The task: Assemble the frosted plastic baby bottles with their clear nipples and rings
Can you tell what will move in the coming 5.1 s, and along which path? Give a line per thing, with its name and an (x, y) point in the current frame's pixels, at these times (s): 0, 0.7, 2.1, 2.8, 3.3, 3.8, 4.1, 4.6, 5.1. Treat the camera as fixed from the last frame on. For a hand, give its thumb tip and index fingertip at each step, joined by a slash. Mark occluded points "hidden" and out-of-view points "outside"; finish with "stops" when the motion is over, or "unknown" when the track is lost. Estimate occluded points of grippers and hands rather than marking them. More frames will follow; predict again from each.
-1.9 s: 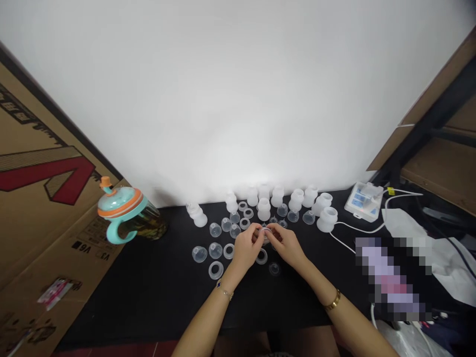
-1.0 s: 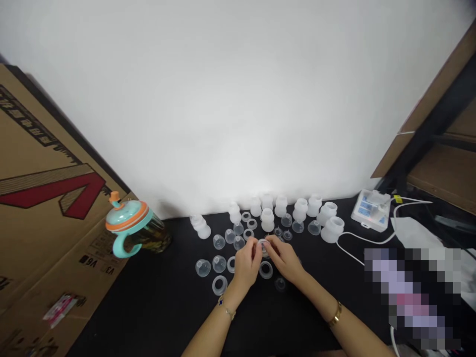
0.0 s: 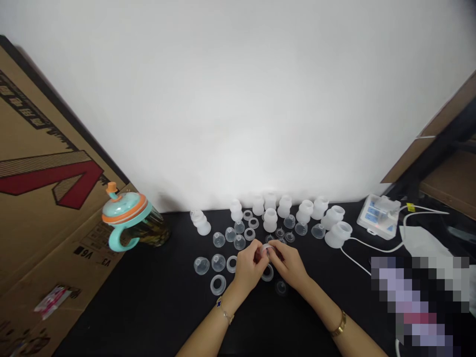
left hand: (265, 251)/(263, 257) (266, 249)/(264, 261) (265, 249)/(264, 260) (266, 249)/(264, 260) (265, 249)/(263, 260) (262, 243)/(263, 255) (262, 241)/(264, 241) stops
right hand: (268, 249)/(265, 250) (267, 249)/(264, 250) (267, 249)/(264, 248) (268, 249)/(265, 249) (267, 248)/(265, 249) (264, 254)/(262, 237) (264, 254)/(262, 237) (262, 258)/(261, 237) (265, 253)/(264, 232)

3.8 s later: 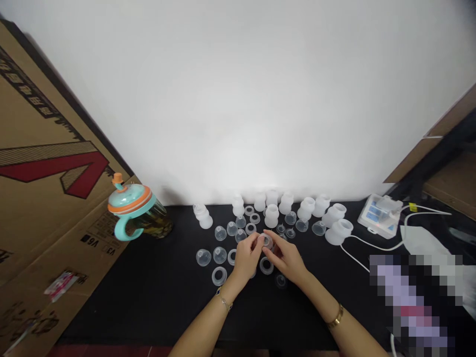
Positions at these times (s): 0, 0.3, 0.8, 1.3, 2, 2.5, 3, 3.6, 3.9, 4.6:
left hand: (263, 237)/(264, 249) (263, 235)/(266, 236) (263, 238)/(265, 241) (263, 236)/(264, 239) (263, 236)/(266, 233) (261, 235)/(267, 236) stops
right hand: (265, 248)/(263, 232) (265, 247)/(263, 231) (263, 252)/(263, 232) (266, 247)/(266, 227) (269, 244)/(262, 231) (270, 243)/(263, 233) (270, 242)/(263, 238) (269, 245)/(263, 242) (267, 245)/(263, 243) (267, 245)/(265, 248)

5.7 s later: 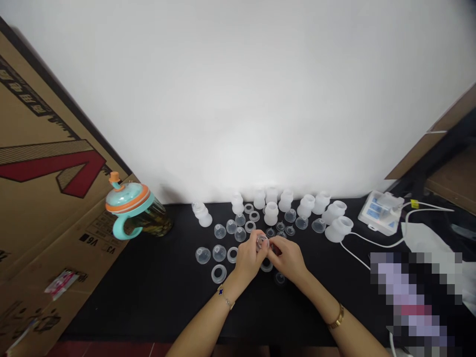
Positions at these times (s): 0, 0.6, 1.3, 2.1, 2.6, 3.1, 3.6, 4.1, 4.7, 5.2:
frosted bottle ring with clear nipple: (262, 243) (263, 240) (268, 240) (268, 242) (269, 242) (270, 242) (275, 240) (274, 242) (270, 245) (272, 248)
left hand: (266, 240)/(265, 237) (259, 233)/(263, 239) (269, 240)/(266, 248) (265, 243)/(263, 252) (265, 242)/(262, 251) (265, 241)/(265, 251) (269, 244)/(270, 254) (269, 243)/(271, 253) (268, 242)/(265, 251) (268, 249)/(266, 253)
right hand: (267, 244)/(268, 251) (270, 240)/(265, 241) (274, 232)/(271, 241) (271, 233)/(272, 244) (270, 233)/(270, 242) (272, 231)/(271, 241) (275, 229)/(274, 240) (274, 231)/(271, 240) (269, 244)/(263, 235) (270, 249)/(267, 245)

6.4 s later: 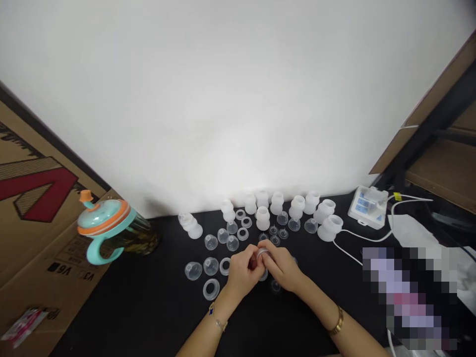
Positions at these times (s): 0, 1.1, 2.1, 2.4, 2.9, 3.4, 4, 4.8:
frosted bottle ring with clear nipple: (262, 255) (262, 250) (258, 245) stops
left hand: (260, 256)/(260, 262) (261, 250)/(260, 257) (256, 244)/(257, 245) stops
right hand: (264, 255)/(257, 254) (263, 249)/(258, 249) (261, 247)/(255, 238) (261, 248)/(255, 236) (263, 247)/(254, 234) (263, 248)/(254, 235) (263, 245)/(255, 234) (261, 246)/(254, 238)

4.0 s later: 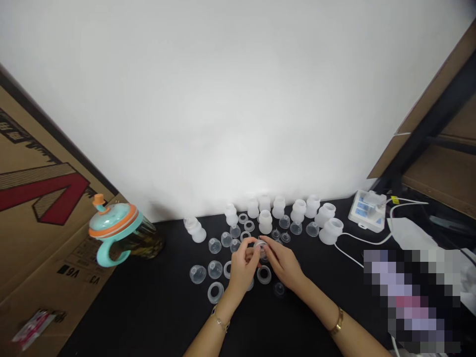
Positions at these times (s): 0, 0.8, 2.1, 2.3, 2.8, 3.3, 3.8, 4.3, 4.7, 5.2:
right hand: (266, 247)/(258, 237) (264, 249)/(258, 241) (264, 251)/(258, 246) stops

